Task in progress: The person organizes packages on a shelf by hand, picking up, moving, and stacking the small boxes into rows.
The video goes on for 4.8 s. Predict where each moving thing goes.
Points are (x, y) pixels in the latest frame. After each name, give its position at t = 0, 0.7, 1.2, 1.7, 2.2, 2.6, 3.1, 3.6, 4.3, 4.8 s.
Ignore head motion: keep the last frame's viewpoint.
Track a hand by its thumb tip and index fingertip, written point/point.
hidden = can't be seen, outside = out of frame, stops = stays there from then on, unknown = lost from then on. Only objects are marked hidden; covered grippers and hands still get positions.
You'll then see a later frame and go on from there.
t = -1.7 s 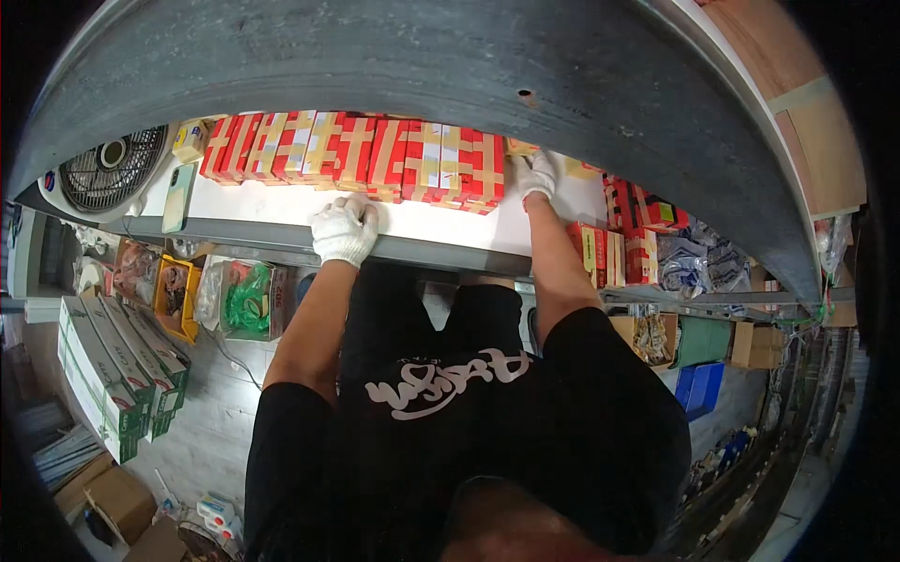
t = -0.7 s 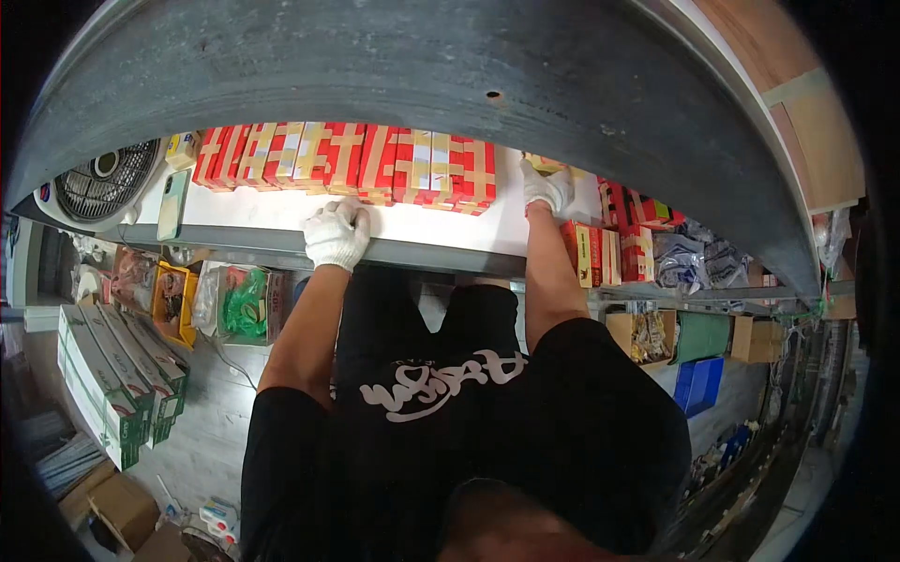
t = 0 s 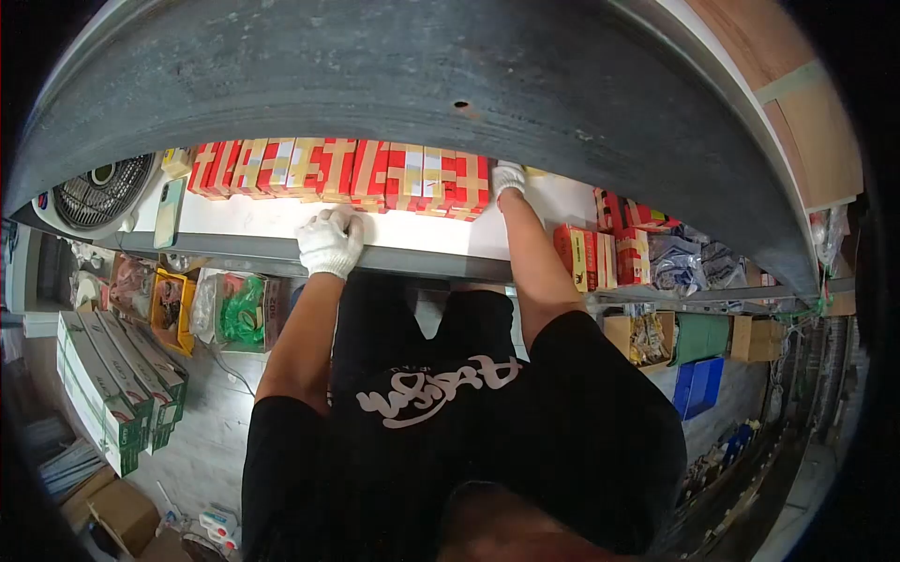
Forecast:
red bundle with crossed tape: (467, 184) (467, 184) (467, 175) (481, 174) (486, 177) (527, 202) (528, 205) (537, 200) (547, 199) (547, 199)
right hand: (489, 148)/(500, 133) (508, 162)/(515, 139) (458, 217)/(470, 184) (460, 216)/(479, 191) (468, 205)/(495, 192) (509, 226)/(539, 223) (463, 265)/(475, 240) (483, 196)/(509, 175) (472, 167)/(492, 145) (487, 145)/(492, 124)

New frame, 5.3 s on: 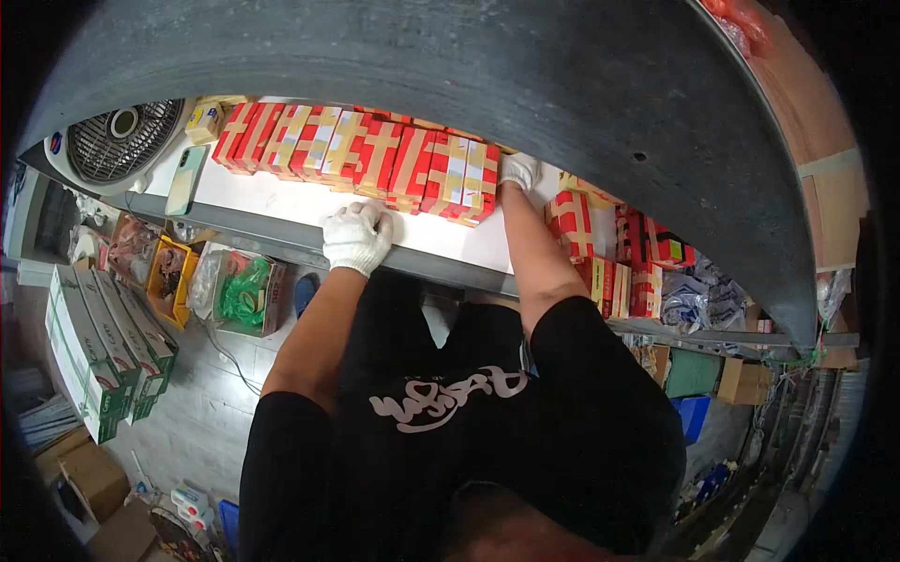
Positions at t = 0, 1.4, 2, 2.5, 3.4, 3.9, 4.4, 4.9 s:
tan taped orange box: hidden hidden hidden hidden hidden (520, 162) (539, 161) (539, 161)
right hand: (497, 139)/(527, 131) (516, 122)/(520, 114) (501, 144)/(501, 137) (505, 138)/(509, 128) (498, 153)/(524, 144) (508, 172)/(526, 169) (503, 149)/(500, 138) (491, 134)/(502, 126)

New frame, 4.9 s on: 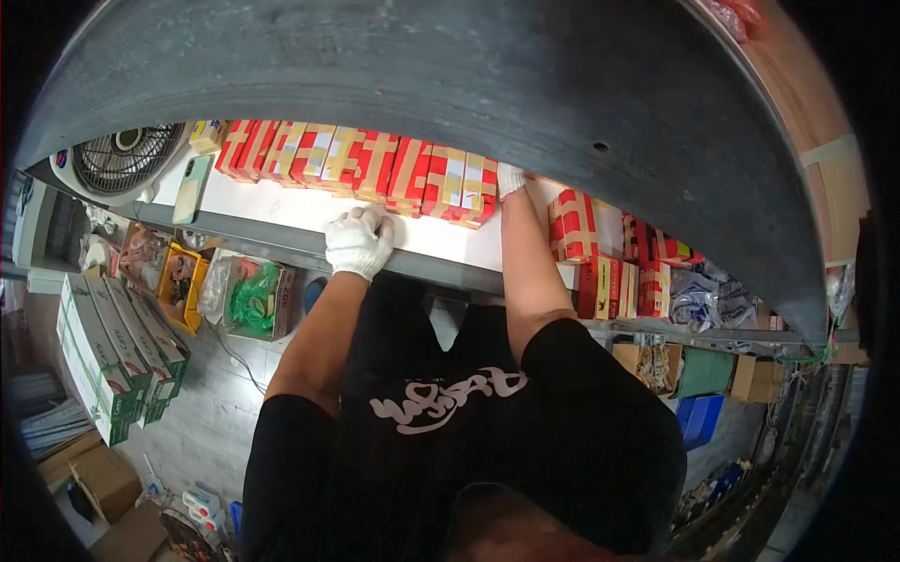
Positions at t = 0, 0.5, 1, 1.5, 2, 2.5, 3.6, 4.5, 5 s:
red taped box with white label: (480, 187) (480, 187) (480, 187) (480, 187) (480, 187) (480, 187) (482, 179) (530, 215) (543, 214)
right hand: (492, 134)/(504, 126) (512, 132)/(510, 131) (496, 226)/(497, 211) (487, 234)/(490, 230) (493, 231)/(494, 220) (492, 230)/(492, 227) (480, 209)/(495, 176) (511, 236)/(527, 208) (514, 231)/(520, 206)

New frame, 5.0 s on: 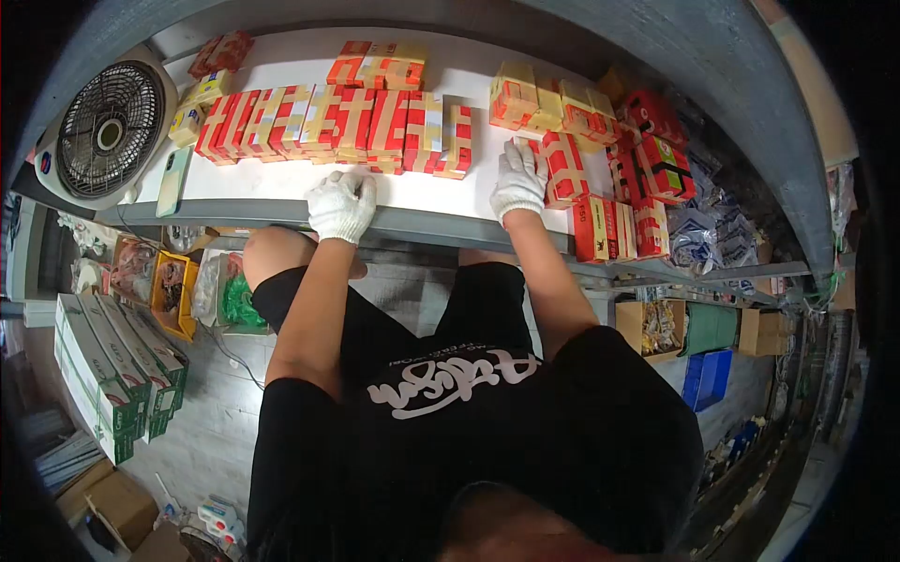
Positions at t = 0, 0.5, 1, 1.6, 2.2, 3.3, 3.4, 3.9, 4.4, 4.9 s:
red box with tape and white label: (457, 138) (458, 137) (480, 153) (530, 167) hidden hidden hidden hidden hidden hidden
red and tan taped box: hidden hidden (453, 149) (453, 149) (460, 166) (537, 164) stops
red taped box with white label: (423, 131) (423, 131) (423, 131) (423, 131) (423, 131) (423, 131) (423, 131) (423, 131) (426, 136) (443, 140)
left hand: (368, 179)/(361, 174) (369, 179)/(361, 173) (369, 178)/(360, 175) (369, 178)/(362, 176) (367, 178)/(360, 175) (513, 220)/(487, 170) (539, 201)/(502, 158) (551, 182)/(515, 149) (436, 172)/(444, 91) (432, 168)/(464, 104)
right hand: (500, 180)/(503, 156) (447, 172)/(465, 93) (480, 186)/(463, 115) (499, 205)/(490, 133) (457, 196)/(454, 130) (583, 184)/(578, 180) (583, 184)/(579, 180) (579, 184)/(579, 183) (572, 186)/(576, 189) (572, 186)/(578, 190)

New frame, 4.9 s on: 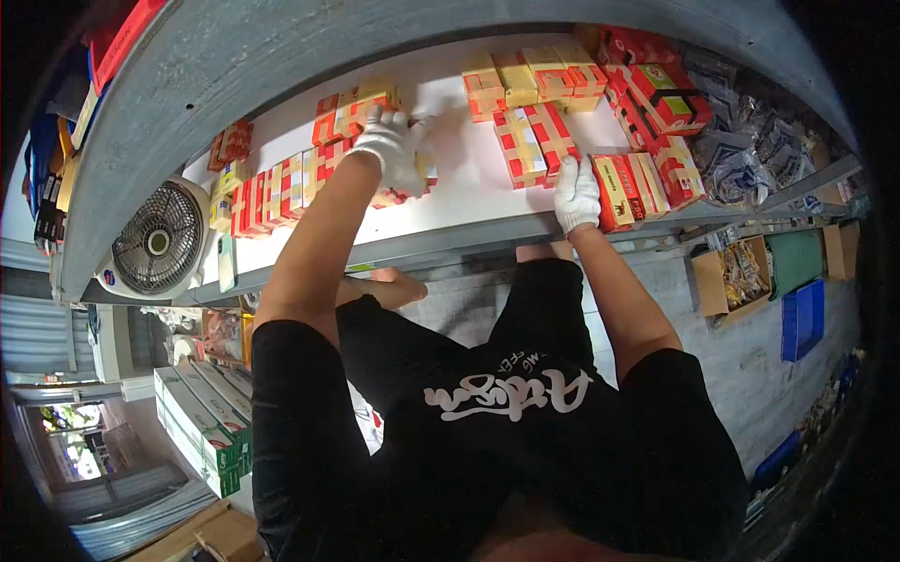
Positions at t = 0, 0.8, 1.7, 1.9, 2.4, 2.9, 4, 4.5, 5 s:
red taped box with white label: (418, 162) (490, 156) (493, 163) (493, 163) hidden hidden hidden hidden hidden
red box with tan tape: hidden (408, 160) (423, 161) (471, 151) (486, 158) (488, 156) hidden hidden hidden
red box with tan tape: hidden hidden hidden hidden (409, 158) (413, 164) (490, 148) stops
left hand: (414, 192)/(425, 120) (513, 189)/(474, 145) (423, 192)/(421, 118) (472, 183)/(473, 101) (496, 191)/(484, 118) (403, 199)/(426, 134) (505, 192)/(461, 116) (417, 201)/(420, 114) (375, 205)/(381, 122)

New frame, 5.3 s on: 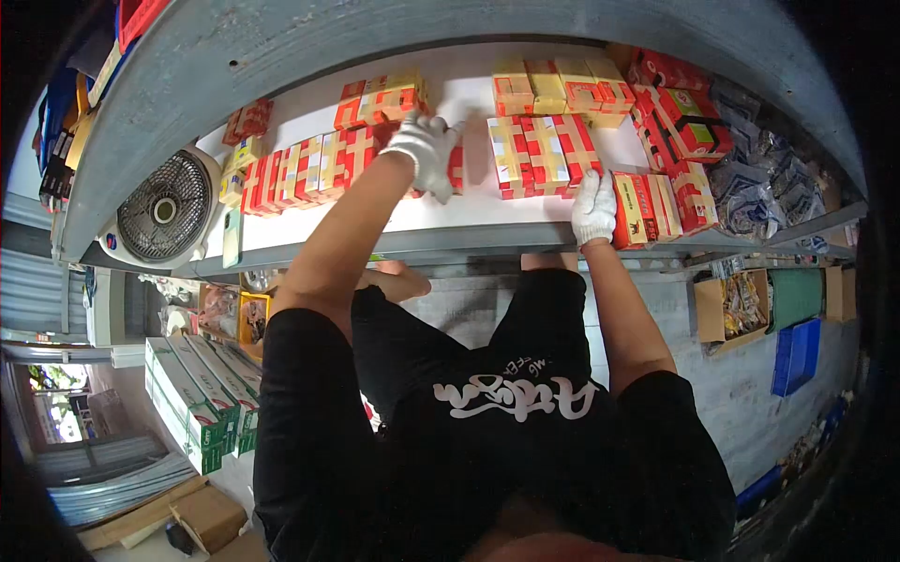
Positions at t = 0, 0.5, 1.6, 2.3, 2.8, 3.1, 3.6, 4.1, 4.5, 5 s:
red box with tape stripe: (444, 166) (482, 164) hidden (481, 165) (481, 165) (481, 165) hidden hidden hidden hidden
red box with tape stripe: hidden (401, 152) (470, 165) (481, 158) (481, 158) (481, 158) hidden hidden hidden hidden
red box with crossed tape: (361, 155) (361, 155) (361, 155) (400, 169) (404, 167) (440, 160) (476, 166) (479, 174) (462, 198) hidden
left hand: (441, 197)/(459, 121) (480, 207)/(482, 129) (463, 196)/(470, 124) (411, 184)/(415, 123) (405, 190)/(419, 148) (434, 192)/(442, 116) (480, 181)/(480, 123) (492, 222)/(472, 145) (412, 281)/(396, 234) (408, 319)/(399, 281)
right hand: (589, 168)/(605, 169) (589, 172)/(603, 166) (593, 168)/(610, 166) (594, 167)/(607, 167) (588, 177)/(605, 169) (586, 172)/(605, 171) (575, 186)/(596, 168) (581, 167)/(603, 149) (574, 193)/(598, 174) (457, 215)/(444, 165)

